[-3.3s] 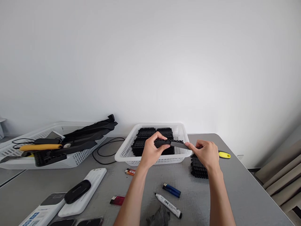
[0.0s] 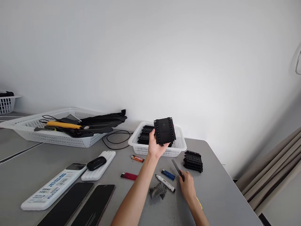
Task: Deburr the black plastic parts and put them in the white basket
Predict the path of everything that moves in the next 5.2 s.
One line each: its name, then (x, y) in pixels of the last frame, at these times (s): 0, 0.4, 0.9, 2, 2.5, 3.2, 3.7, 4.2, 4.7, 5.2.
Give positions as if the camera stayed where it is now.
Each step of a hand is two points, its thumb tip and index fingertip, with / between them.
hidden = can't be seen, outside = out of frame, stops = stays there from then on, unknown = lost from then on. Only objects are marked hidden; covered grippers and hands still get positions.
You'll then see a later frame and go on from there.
black plastic part: (165, 131) (164, 130) (166, 130) (170, 134) (171, 135) (171, 135) (171, 134) (173, 138) stops
crumpled grey sandpaper: (158, 191) (158, 191) (155, 195) (184, 137) (183, 138) (183, 137) (181, 139) (185, 137) (184, 135) (188, 136)
left hand: (155, 128)/(164, 124) (154, 127)/(163, 123) (157, 127)/(164, 124) (163, 128)/(170, 129) (164, 127)/(171, 130) (164, 128)/(172, 129) (169, 132)/(170, 131) (171, 136)/(173, 134) (172, 135)/(172, 134) (174, 137)/(174, 135)
right hand: (181, 177)/(179, 171) (184, 179)/(180, 175) (160, 196)/(155, 186) (184, 134)/(180, 134) (184, 135)/(182, 132) (188, 131)/(183, 134) (182, 132)/(180, 138) (186, 133)/(189, 129) (185, 132)/(185, 134) (190, 132)/(190, 133)

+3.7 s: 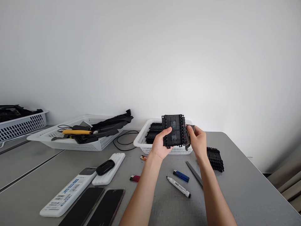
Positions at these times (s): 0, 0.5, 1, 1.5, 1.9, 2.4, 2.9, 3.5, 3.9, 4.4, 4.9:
black plastic part: (174, 131) (178, 135) (179, 133) (180, 135) (181, 136) (170, 129) (175, 134) (173, 133) (171, 132) (174, 134) (174, 133)
crumpled grey sandpaper: (189, 135) (194, 132) (192, 129) (197, 131) (196, 132) (185, 125) (190, 131) (190, 133) (190, 133) (193, 131) (194, 131)
left hand: (171, 128)/(174, 126) (175, 133)/(178, 130) (176, 131)/(177, 130) (178, 134)/(178, 131) (179, 135)/(180, 133) (163, 123)/(174, 120) (170, 127)/(178, 125) (169, 126)/(176, 124) (167, 126)/(177, 122) (171, 129)/(181, 124) (169, 126)/(182, 123)
right hand: (189, 126)/(188, 134) (194, 126)/(198, 121) (193, 126)/(193, 128) (199, 126)/(200, 126) (198, 124)/(199, 123) (189, 130)/(189, 124) (192, 130)/(195, 116) (191, 129)/(199, 115) (192, 130)/(189, 126) (193, 127)/(192, 135) (195, 127)/(188, 127)

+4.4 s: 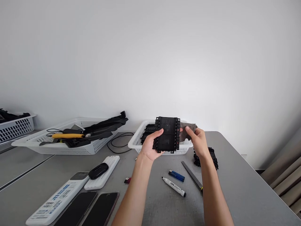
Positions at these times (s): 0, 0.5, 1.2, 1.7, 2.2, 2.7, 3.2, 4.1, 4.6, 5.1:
black plastic part: (167, 134) (167, 133) (170, 133) (159, 130) (163, 130) (169, 134) (166, 131) (171, 136) (161, 131) (168, 134)
crumpled grey sandpaper: (187, 131) (188, 131) (182, 126) (174, 143) (174, 138) (180, 127) (182, 129) (173, 131) (167, 145) (171, 129)
left hand: (165, 129)/(174, 125) (162, 127)/(175, 124) (158, 122)/(171, 122) (149, 121)/(164, 121) (154, 121)/(167, 122) (160, 122)/(170, 124) (157, 122)/(166, 123) (163, 127)/(173, 125) (150, 124)/(160, 125) (160, 126)/(168, 125)
right hand: (187, 127)/(185, 135) (188, 127)/(181, 128) (185, 132)/(180, 121) (181, 145)/(168, 138) (182, 141)/(170, 134) (186, 134)/(178, 122) (187, 136)/(178, 125) (177, 138)/(174, 128) (174, 146)/(168, 151) (180, 135)/(173, 125)

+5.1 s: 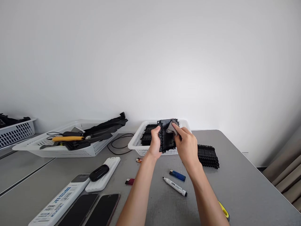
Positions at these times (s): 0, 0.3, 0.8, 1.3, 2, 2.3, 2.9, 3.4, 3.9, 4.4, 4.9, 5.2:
black plastic part: (168, 134) (160, 130) (160, 131) (162, 131) (171, 137) (172, 137) (174, 137) (163, 131) (165, 132) (172, 137) (176, 139) (163, 132)
crumpled grey sandpaper: (172, 129) (166, 139) (167, 144) (163, 149) (174, 130) (173, 130) (176, 131) (166, 139) (169, 147) (174, 131) (173, 135) (165, 141)
left hand: (160, 126)/(168, 125) (152, 124)/(161, 123) (150, 125)/(159, 124) (151, 124)/(161, 122) (161, 127)/(171, 123) (165, 127)/(174, 124) (167, 127)/(178, 123) (153, 124)/(166, 119) (156, 124)/(168, 119) (164, 126)/(175, 123) (168, 126)/(181, 121) (154, 123)/(166, 117)
right hand: (180, 134)/(173, 125) (174, 143)/(167, 137) (173, 144)/(172, 151) (169, 148)/(165, 156) (181, 136)/(172, 126) (173, 135)/(172, 124) (179, 135)/(173, 129) (173, 144)/(164, 142) (178, 151)/(169, 156) (181, 132)/(173, 127) (179, 139)/(168, 133) (171, 150)/(160, 153)

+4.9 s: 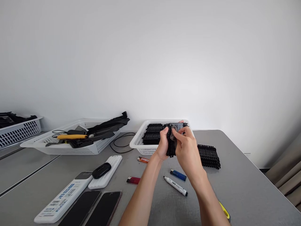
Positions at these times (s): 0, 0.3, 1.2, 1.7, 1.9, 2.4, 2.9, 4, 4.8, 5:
black plastic part: (176, 139) (163, 131) (173, 136) (166, 132) (173, 136) (177, 137) (162, 131) (168, 132) (172, 137) (171, 137)
crumpled grey sandpaper: (174, 134) (166, 140) (170, 137) (170, 145) (174, 132) (171, 132) (164, 157) (172, 134) (190, 131) (188, 132)
left hand: (169, 125)/(182, 121) (154, 123)/(167, 117) (164, 124)/(177, 119) (155, 122)/(168, 117) (164, 122)/(177, 120) (169, 123)/(180, 120) (151, 120)/(163, 115) (167, 123)/(170, 124) (174, 127)/(171, 123) (173, 127)/(170, 124)
right hand: (179, 138)/(169, 132) (171, 149)/(160, 152) (176, 139)/(166, 133) (178, 143)/(166, 144) (182, 132)/(172, 126) (176, 133)/(168, 128) (171, 154)/(161, 164) (174, 135)/(169, 129) (187, 129)/(181, 126) (185, 130)/(179, 127)

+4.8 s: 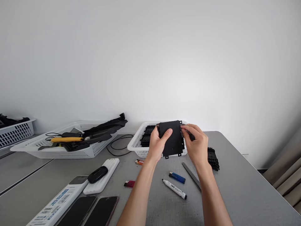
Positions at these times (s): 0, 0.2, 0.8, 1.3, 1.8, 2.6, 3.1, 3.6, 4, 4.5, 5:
black plastic part: (171, 139) (169, 139) (158, 133) (172, 140) (169, 138) (175, 144) (167, 137) (177, 146) (171, 138) (177, 144) (171, 136)
crumpled grey sandpaper: (188, 132) (186, 134) (181, 143) (190, 130) (180, 141) (185, 134) (179, 151) (187, 134) (172, 150) (189, 133) (170, 151)
left hand: (172, 128)/(169, 125) (171, 129)/(168, 125) (157, 123)/(154, 122) (174, 130)/(172, 126) (166, 125)/(167, 128) (171, 128)/(174, 129) (159, 124)/(161, 123) (172, 129)/(174, 128) (160, 125)/(164, 126) (169, 127)/(175, 127) (157, 124)/(167, 124)
right hand: (186, 130)/(180, 128) (184, 132)/(178, 128) (179, 144)/(172, 144) (188, 129)/(187, 123) (177, 141)/(171, 140) (182, 133)/(178, 130) (177, 151)/(170, 152) (183, 132)/(179, 130) (173, 151)/(167, 153) (187, 130)/(183, 128) (172, 151)/(163, 153)

